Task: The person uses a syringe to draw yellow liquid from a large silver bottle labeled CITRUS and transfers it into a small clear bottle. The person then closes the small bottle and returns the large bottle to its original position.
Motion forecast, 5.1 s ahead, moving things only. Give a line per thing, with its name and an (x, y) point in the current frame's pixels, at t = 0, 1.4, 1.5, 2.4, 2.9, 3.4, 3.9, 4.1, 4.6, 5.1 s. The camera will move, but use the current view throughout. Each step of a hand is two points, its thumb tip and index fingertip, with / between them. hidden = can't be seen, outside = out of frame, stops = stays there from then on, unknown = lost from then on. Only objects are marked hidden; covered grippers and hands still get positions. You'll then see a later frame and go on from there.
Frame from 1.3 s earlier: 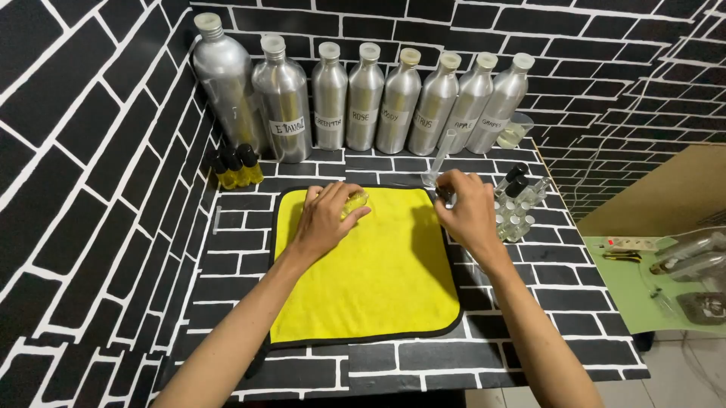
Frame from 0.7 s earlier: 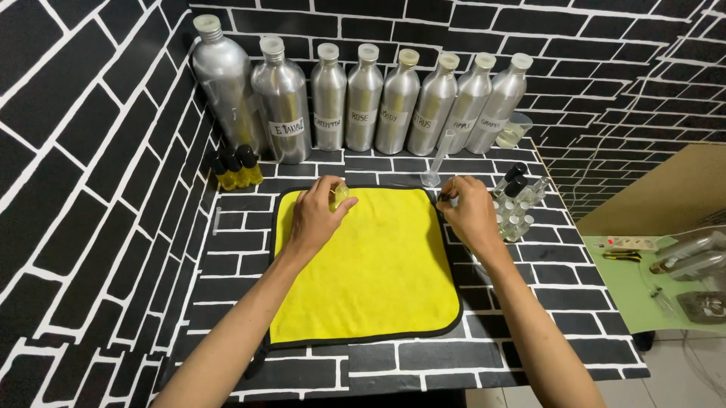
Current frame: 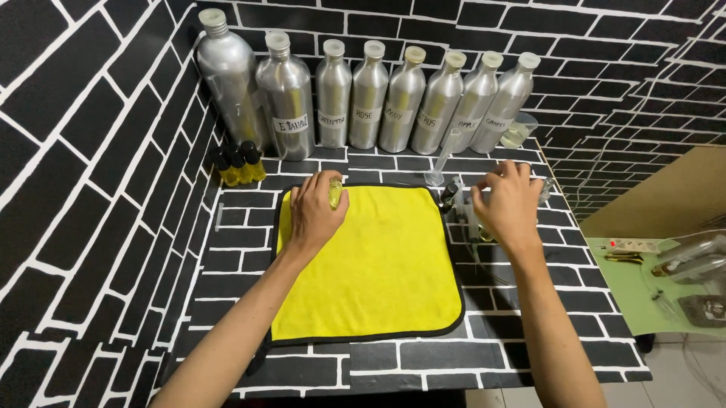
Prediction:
small clear glass bottle: (336, 190) hidden hidden (311, 193) stops
syringe with green needle: (472, 218) (499, 179) (484, 177) (424, 232) (440, 232) (433, 232) (419, 228) (418, 223) (429, 230) (444, 225)
left hand: (345, 192)/(340, 180) (334, 193)/(338, 163) (357, 202)/(363, 176) (403, 228)/(411, 222) (403, 227)/(408, 222) (403, 228)/(406, 220) (410, 229)/(409, 225) (406, 225)/(412, 216) (418, 232)/(416, 223) (408, 227)/(409, 217)
right hand: (476, 190)/(482, 192) (499, 166)/(516, 157) (496, 166)/(512, 160) (426, 254)/(440, 241) (464, 253)/(475, 242) (457, 249)/(413, 220) (425, 235)/(421, 224) (426, 230)/(432, 220) (439, 242)/(454, 241) (466, 223)/(481, 228)

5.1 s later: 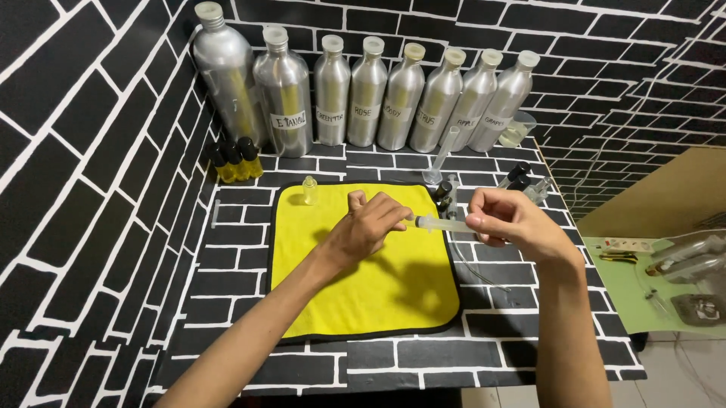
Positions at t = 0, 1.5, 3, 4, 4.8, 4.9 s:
syringe with green needle: (444, 224) (408, 215) (436, 219) (452, 224) (445, 228) (444, 227)
left hand: (407, 227)/(408, 216) (395, 222)/(398, 204) (392, 219)/(393, 203) (327, 173)/(324, 147) (325, 176)/(328, 154) (341, 187)/(346, 167)
right hand: (465, 223)/(480, 227) (430, 205)/(424, 203) (483, 178)/(406, 210) (523, 165)/(453, 222) (471, 175)/(461, 230) (458, 179)/(447, 230)

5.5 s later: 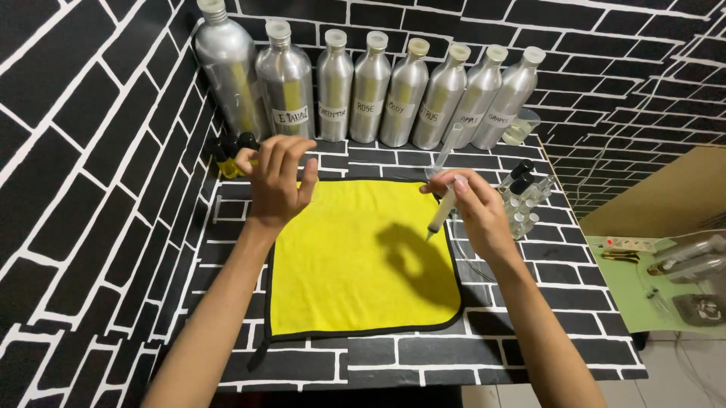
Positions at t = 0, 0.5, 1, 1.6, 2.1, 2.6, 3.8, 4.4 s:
small clear glass bottle: (311, 186) (311, 186) (311, 186) (311, 186) (310, 184) (333, 197) (330, 200) (322, 197)
syringe with green needle: (445, 207) (444, 210) (463, 200) (454, 196) (464, 193) (480, 192) hidden hidden
left hand: (316, 163)/(313, 143) (286, 150)/(284, 139) (296, 155)/(298, 147) (315, 170)/(314, 168) (324, 194)/(320, 178) (341, 211)/(341, 195) (340, 217)/(334, 196) (335, 213)/(329, 194)
right hand: (457, 181)/(435, 180) (454, 182)/(427, 181) (502, 170)/(461, 199) (469, 175)/(443, 165) (449, 180)/(458, 181) (473, 181)/(489, 175) (473, 213)/(466, 208) (466, 178)/(459, 170)

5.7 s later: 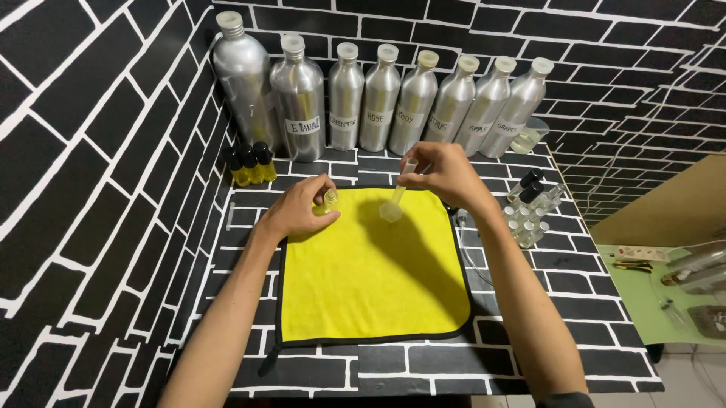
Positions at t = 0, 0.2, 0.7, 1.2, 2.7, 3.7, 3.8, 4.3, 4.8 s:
clear graduated cylinder: (398, 194) (387, 195) (366, 198) stops
silver bottle labeled CITRUS: (449, 111) (449, 111) (449, 111) (449, 111) (446, 133) (421, 191) stops
whitish plastic bottle stopper: (468, 62) (468, 62) (468, 62) (468, 62) (475, 92) (444, 144) stops
left hand: (339, 216)/(332, 197) (338, 217)/(332, 198) (338, 218)/(332, 200) (339, 217)/(331, 186) (380, 266)/(375, 248) (404, 305)/(385, 245) (405, 305)/(384, 245) (406, 251)/(412, 214) (401, 240)/(425, 208)
right hand: (398, 184)/(401, 169) (384, 190)/(388, 175) (365, 193)/(367, 177) (388, 189)/(389, 153) (454, 99)/(476, 98) (424, 157)/(449, 135) (427, 157)/(448, 129) (441, 149)/(444, 132) (444, 145)/(440, 131)

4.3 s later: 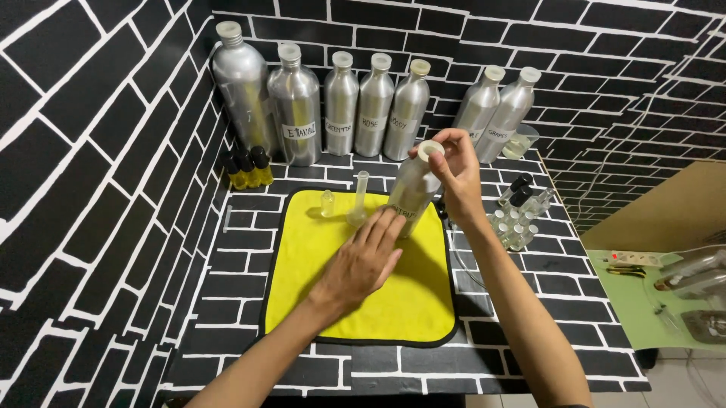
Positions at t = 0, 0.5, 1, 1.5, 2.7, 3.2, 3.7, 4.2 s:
whitish plastic bottle stopper: (430, 150) (430, 148) (430, 149) (431, 150) (431, 147) (431, 145) (431, 145) (451, 130)
left hand: (397, 252)/(403, 216) (392, 243)/(416, 210) (391, 244)/(414, 215) stops
right hand: (429, 154)/(433, 138) (432, 150)/(429, 136) (429, 151)/(426, 137) (453, 139)/(422, 139) (420, 154)/(440, 125) (415, 156)/(433, 123) (435, 157)/(428, 127) (459, 128)/(451, 109)

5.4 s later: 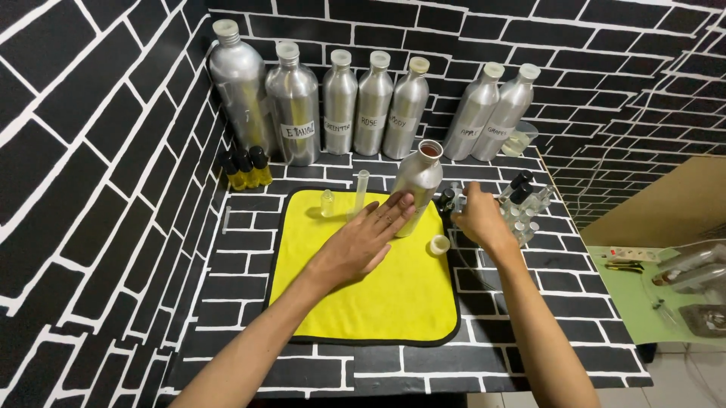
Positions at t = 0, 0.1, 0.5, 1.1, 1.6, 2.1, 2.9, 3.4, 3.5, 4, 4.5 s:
syringe with long thin tube: (457, 201) (457, 200) (483, 183) (639, 75) (625, 76) (455, 106) (437, 127) (438, 126) (439, 125) (441, 126) (446, 126)
right hand: (453, 219)/(465, 198) (452, 221)/(462, 198) (476, 201)/(497, 174) (599, 86)/(614, 75) (595, 81)/(598, 76) (434, 125)/(465, 76) (450, 113)/(426, 114) (453, 104)/(430, 108) (451, 102)/(428, 113) (455, 96)/(424, 119) (465, 96)/(428, 127)

